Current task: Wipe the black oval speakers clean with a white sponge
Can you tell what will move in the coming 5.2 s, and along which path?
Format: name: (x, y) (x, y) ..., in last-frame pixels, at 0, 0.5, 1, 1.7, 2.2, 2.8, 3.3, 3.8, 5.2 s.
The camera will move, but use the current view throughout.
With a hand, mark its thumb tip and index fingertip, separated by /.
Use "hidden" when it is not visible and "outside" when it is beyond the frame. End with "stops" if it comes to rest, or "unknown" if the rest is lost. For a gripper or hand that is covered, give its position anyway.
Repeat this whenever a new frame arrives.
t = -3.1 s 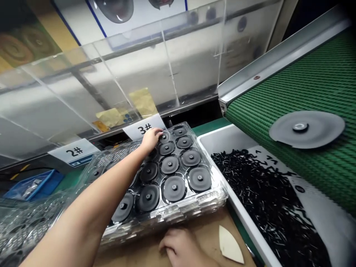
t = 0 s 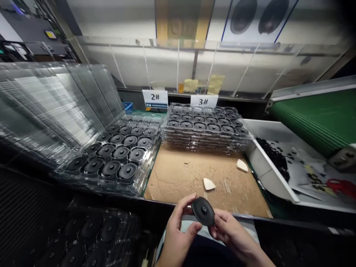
black oval speaker: (204, 211) (187, 200) (187, 195) (201, 211) (199, 232) (198, 215) (191, 219) (199, 234) (193, 207)
white wedge sponge: (209, 184) (209, 184) (204, 178) (213, 180) (219, 190) (226, 201) (203, 181) (210, 192) (214, 200)
left hand: (201, 226)/(195, 199) (188, 188)/(186, 178) (189, 177)/(188, 174) (204, 183)/(204, 176) (214, 197)/(213, 189) (205, 190)/(206, 183) (213, 191)/(210, 184) (217, 199)/(216, 190) (218, 195)/(209, 183)
right hand: (213, 217)/(209, 231) (212, 186)/(209, 186) (202, 176)/(198, 174) (216, 181)/(207, 177) (218, 184)/(204, 184) (226, 196)/(220, 192) (214, 188)/(203, 181) (220, 185)/(208, 192) (216, 191)/(206, 187)

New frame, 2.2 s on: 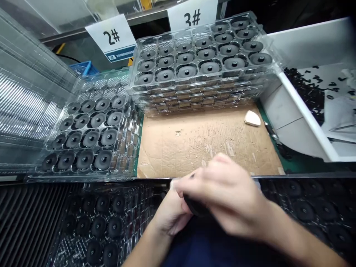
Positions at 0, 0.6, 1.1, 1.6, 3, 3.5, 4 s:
black oval speaker: (196, 202) (194, 185) (189, 190) (198, 203) (196, 182) (206, 193) (204, 196)
white wedge sponge: (214, 171) (224, 177) (183, 174) (191, 195) (201, 201) (206, 174) (203, 168)
left hand: (197, 206)/(202, 176) (186, 189)/(195, 166) (199, 188)/(199, 167) (204, 203)/(207, 179) (207, 194)/(198, 167) (211, 201)/(203, 169) (207, 202)/(207, 179)
right hand: (202, 189)/(181, 186) (223, 176)/(216, 168) (198, 190)/(181, 179) (206, 193)/(187, 199) (202, 192)/(186, 187) (227, 193)/(205, 189) (220, 176)/(200, 174)

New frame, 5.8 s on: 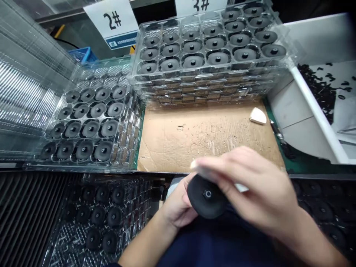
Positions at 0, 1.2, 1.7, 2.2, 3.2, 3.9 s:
black oval speaker: (207, 195) (146, 175) (164, 185) (179, 214) (214, 188) (202, 205)
white wedge sponge: (205, 171) (139, 193) (153, 168) (172, 166) (214, 153) (214, 153)
left hand: (211, 200)/(210, 174) (142, 188)/(151, 161) (159, 191)/(167, 165) (181, 197)/(196, 191) (219, 209)/(210, 158) (213, 238)/(196, 159)
right hand: (216, 183)/(198, 175) (146, 188)/(134, 185) (168, 181)/(159, 175) (186, 171)/(172, 174) (225, 171)/(218, 170) (212, 216)/(208, 209)

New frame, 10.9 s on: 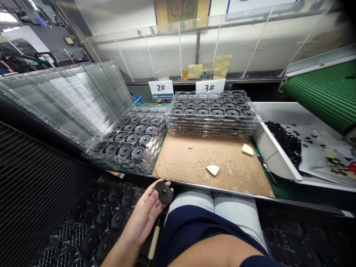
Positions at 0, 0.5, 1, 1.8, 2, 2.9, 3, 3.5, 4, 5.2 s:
black oval speaker: (164, 192) (175, 177) (183, 160) (192, 149) (192, 151) (216, 165) (218, 173) (220, 166) (217, 167) (203, 169)
white wedge sponge: (213, 170) (213, 170) (213, 170) (209, 150) (193, 151) (219, 159) (225, 160) (244, 166) (237, 162) (221, 179)
left hand: (157, 187)/(161, 180) (172, 171)/(173, 169) (179, 156)/(182, 156) (189, 148)/(191, 147) (194, 151)/(193, 148) (211, 163)/(212, 157) (216, 165)/(219, 166) (210, 161)/(221, 161) (213, 166)/(217, 163) (203, 170)/(206, 162)

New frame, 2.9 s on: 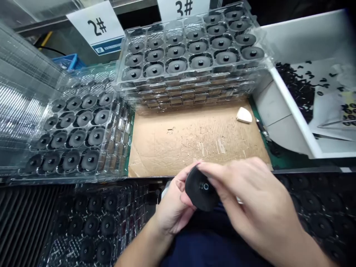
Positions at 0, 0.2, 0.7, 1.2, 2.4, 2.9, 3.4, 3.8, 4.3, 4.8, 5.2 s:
black oval speaker: (202, 188) (206, 205) (209, 195) (204, 183) (182, 190) (181, 185) (179, 180) (172, 173) (174, 182) (175, 183) (177, 184)
white wedge sponge: (208, 163) (217, 165) (248, 170) (238, 171) (211, 180) (196, 170) (179, 159) (206, 165) (168, 167) (173, 178) (207, 178)
left hand: (192, 198)/(195, 162) (202, 204)/(208, 176) (189, 197)/(211, 171) (198, 191)/(204, 168) (182, 197)/(187, 171) unknown
right hand: (218, 188)/(201, 180) (210, 203)/(185, 203) (245, 164)/(234, 157) (234, 177)/(223, 161) (214, 176)/(205, 168) (186, 189)/(169, 188) (190, 163)/(177, 162) (204, 167)/(198, 163) (176, 178)/(163, 172) (191, 178)/(172, 182) (207, 173)/(200, 169)

